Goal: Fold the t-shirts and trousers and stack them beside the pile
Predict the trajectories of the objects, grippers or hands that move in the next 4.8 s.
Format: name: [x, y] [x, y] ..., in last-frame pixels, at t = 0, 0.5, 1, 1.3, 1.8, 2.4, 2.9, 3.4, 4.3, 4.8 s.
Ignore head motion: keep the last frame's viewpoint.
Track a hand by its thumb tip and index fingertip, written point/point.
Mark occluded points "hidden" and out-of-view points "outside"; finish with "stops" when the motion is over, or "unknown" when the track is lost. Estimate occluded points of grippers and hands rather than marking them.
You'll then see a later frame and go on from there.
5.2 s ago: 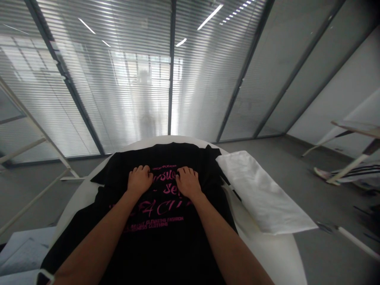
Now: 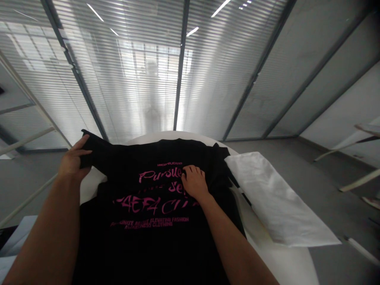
left hand: [95, 154]/[90, 137] [135, 156]/[142, 141] [143, 156]/[144, 152] [140, 165]/[137, 156] [145, 162]/[142, 155] [123, 160]/[120, 156] [118, 155]/[119, 154] [116, 153]/[113, 150] [153, 163]/[152, 155] [153, 163]/[152, 156]
right hand: [184, 174]/[183, 170] [184, 174]/[183, 170] [184, 174]/[183, 169] [184, 174]/[183, 170] [183, 173]/[182, 169] [182, 173]/[181, 168] [180, 172]/[179, 169] [170, 169]/[170, 163] [206, 152]/[210, 147] [211, 153]/[216, 150]

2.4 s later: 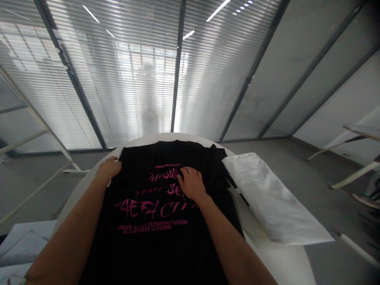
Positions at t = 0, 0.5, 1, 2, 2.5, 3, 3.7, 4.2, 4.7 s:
black t-shirt with pink lettering: [160, 215] [159, 215] [156, 212] [156, 209] [156, 210] [155, 208] [156, 207] [155, 207] [158, 205]
left hand: [120, 162]/[117, 159] [115, 158]/[116, 156] [113, 156]/[110, 152] [151, 165]/[149, 158] stops
right hand: [180, 175]/[179, 170] [178, 174]/[177, 171] [168, 171]/[169, 165] [204, 154]/[207, 148] [209, 155]/[214, 151] [204, 153]/[204, 153] [201, 151]/[199, 154] [213, 143]/[213, 139] [208, 141]/[203, 137]

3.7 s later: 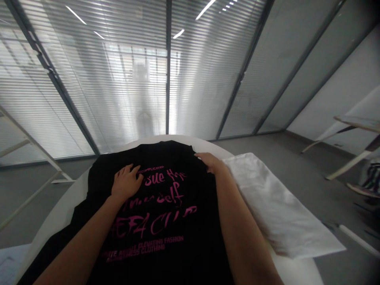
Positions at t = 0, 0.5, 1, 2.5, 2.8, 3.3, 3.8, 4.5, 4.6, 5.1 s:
right hand: [195, 155]/[193, 158] [207, 145]/[207, 140] [201, 143]/[195, 139] [194, 158]/[194, 153] [196, 160]/[192, 151] [190, 157]/[182, 145] [169, 168]/[157, 155] [160, 178]/[149, 174] [162, 178]/[150, 171] [162, 185]/[154, 174]

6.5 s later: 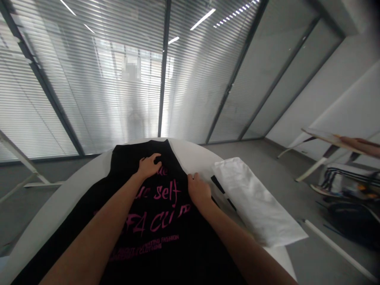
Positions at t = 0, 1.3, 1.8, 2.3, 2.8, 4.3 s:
black t-shirt with pink lettering: [147, 219] [136, 211] [138, 212] [155, 223] [155, 221] [156, 216]
left hand: [161, 161]/[161, 155] [129, 146]/[131, 139] [136, 158]/[130, 159] [146, 182]/[145, 176] unknown
right hand: [193, 181]/[190, 178] [127, 202]/[120, 196] [161, 188]/[162, 180] [191, 195]/[187, 187] [183, 182]/[177, 171] [184, 164]/[185, 160]

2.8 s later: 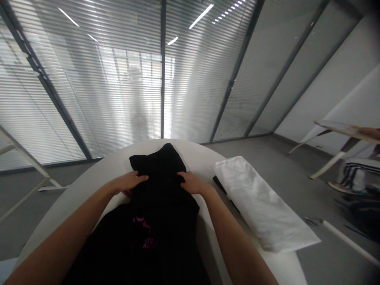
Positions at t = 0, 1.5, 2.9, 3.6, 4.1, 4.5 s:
black t-shirt with pink lettering: [154, 225] [156, 219] [158, 219] [157, 218] [155, 213] [155, 211]
right hand: [182, 184]/[177, 173] [183, 165]/[185, 161] [184, 163]/[188, 157] [189, 178]/[186, 176] [185, 164]/[189, 158] [182, 180]/[179, 170]

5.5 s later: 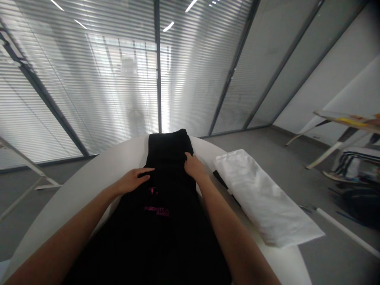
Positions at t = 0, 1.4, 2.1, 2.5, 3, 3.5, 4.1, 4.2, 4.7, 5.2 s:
black t-shirt with pink lettering: [163, 199] [167, 210] [168, 212] [167, 213] [161, 221] [157, 225] [155, 218] [154, 220] [161, 232] [163, 236]
left hand: [151, 176]/[155, 168] [149, 199]/[157, 183] [142, 187]/[150, 174] [141, 185]/[147, 170] [175, 204]/[165, 169] [154, 179]/[156, 168] [128, 166]/[126, 162] [129, 166]/[127, 162] [124, 217]/[134, 197] [117, 278]/[145, 258]
right hand: [188, 161]/[187, 153] [198, 184]/[197, 172] [201, 211]/[191, 199] [188, 199]/[180, 198] [176, 181]/[175, 175] [169, 193]/[171, 167] [169, 233]/[163, 191] [187, 223]/[168, 201] [226, 238]/[194, 215] [187, 238]/[181, 212]

